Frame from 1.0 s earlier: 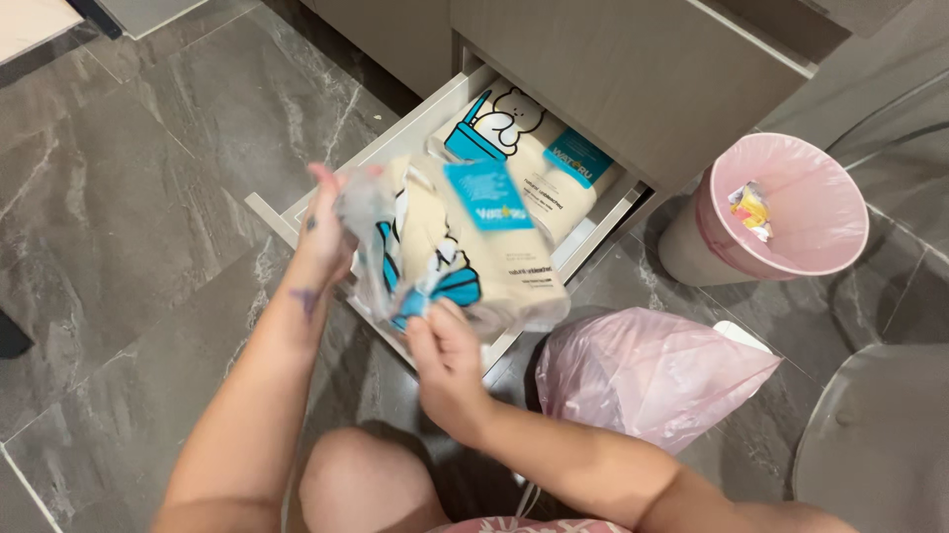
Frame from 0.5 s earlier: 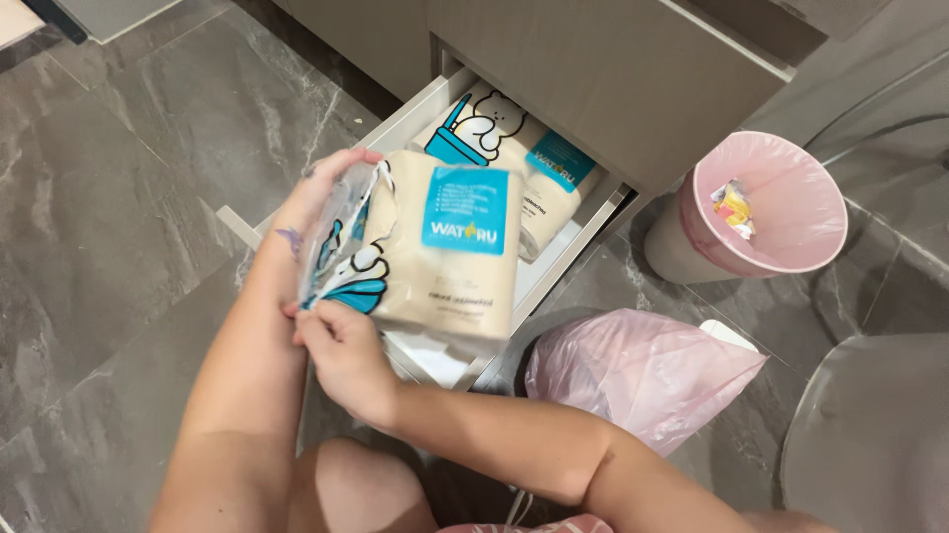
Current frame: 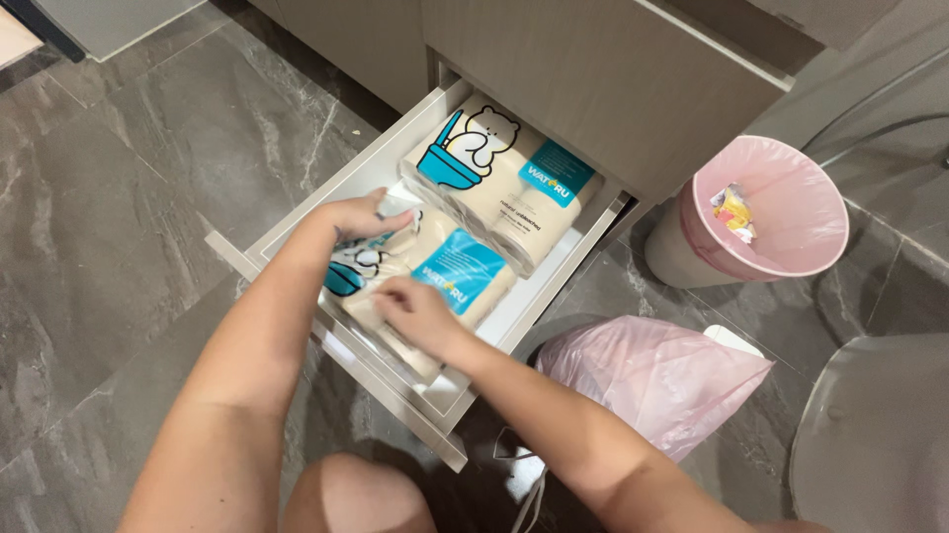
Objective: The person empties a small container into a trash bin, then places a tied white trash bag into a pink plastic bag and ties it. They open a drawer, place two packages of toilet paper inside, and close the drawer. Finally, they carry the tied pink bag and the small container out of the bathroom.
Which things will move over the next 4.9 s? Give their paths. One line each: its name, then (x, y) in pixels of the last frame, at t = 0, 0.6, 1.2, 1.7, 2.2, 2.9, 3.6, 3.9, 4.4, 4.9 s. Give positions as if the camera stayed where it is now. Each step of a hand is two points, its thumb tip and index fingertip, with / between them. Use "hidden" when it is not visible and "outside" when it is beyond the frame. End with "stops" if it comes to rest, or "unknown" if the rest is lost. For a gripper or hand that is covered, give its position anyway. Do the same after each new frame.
opened toilet paper package: (423, 281) (420, 281) (451, 244) (551, 155) (551, 155) hidden hidden hidden hidden hidden
gray cabinet drawer: (423, 266) (423, 266) (438, 254) (488, 188) (526, 160) (541, 153) stops
tied pink plastic bag: (645, 382) (645, 382) (645, 382) (645, 382) (645, 382) (645, 382) (603, 385) (630, 364) (594, 326) (653, 311)
small white lidded container: (731, 341) (731, 341) (731, 341) (731, 341) (731, 341) (731, 341) (731, 341) (720, 367) stops
left hand: (415, 221)/(384, 187) (373, 177)/(363, 140) (428, 407)/(432, 317) (503, 266)/(511, 204) (561, 248)/(562, 174) (632, 300)/(619, 231) (537, 431)/(534, 432) (556, 354)/(552, 366) (659, 304)/(641, 294) (656, 254)/(655, 252)
right hand: (377, 300)/(377, 296) (428, 378)/(426, 279) (430, 328)/(457, 253) (516, 294)/(507, 247) (568, 244)/(572, 191) (598, 244)/(593, 205) (727, 392)/(730, 332) (697, 405)/(729, 327) (702, 403)/(731, 322) (707, 407)/(731, 327)

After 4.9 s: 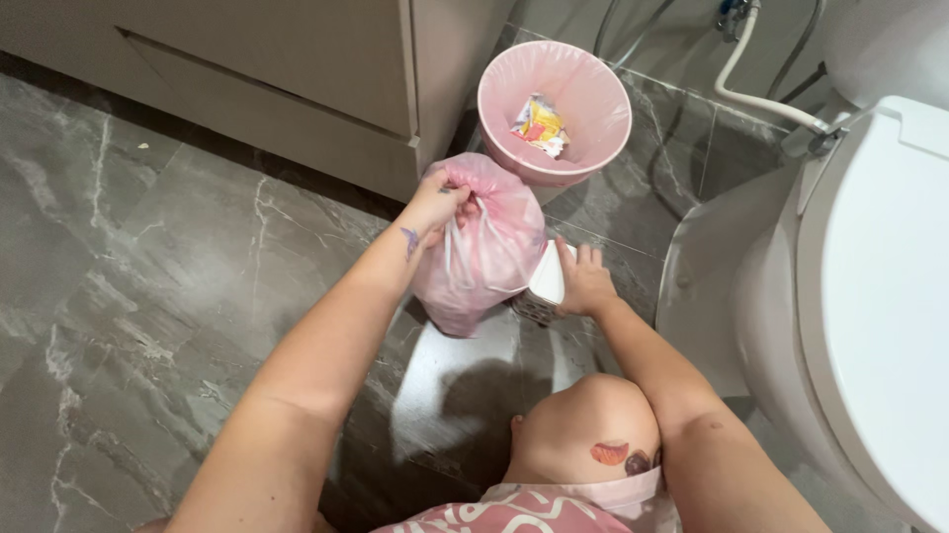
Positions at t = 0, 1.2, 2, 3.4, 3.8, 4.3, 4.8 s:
tied pink plastic bag: (477, 244) (349, 254) hidden hidden hidden hidden hidden
small white lidded container: (549, 281) (483, 238) hidden hidden hidden hidden hidden
left hand: (469, 187)/(469, 186) (353, 176)/(362, 209) unknown
right hand: (560, 316)/(561, 236) (534, 303)/(505, 197) unknown

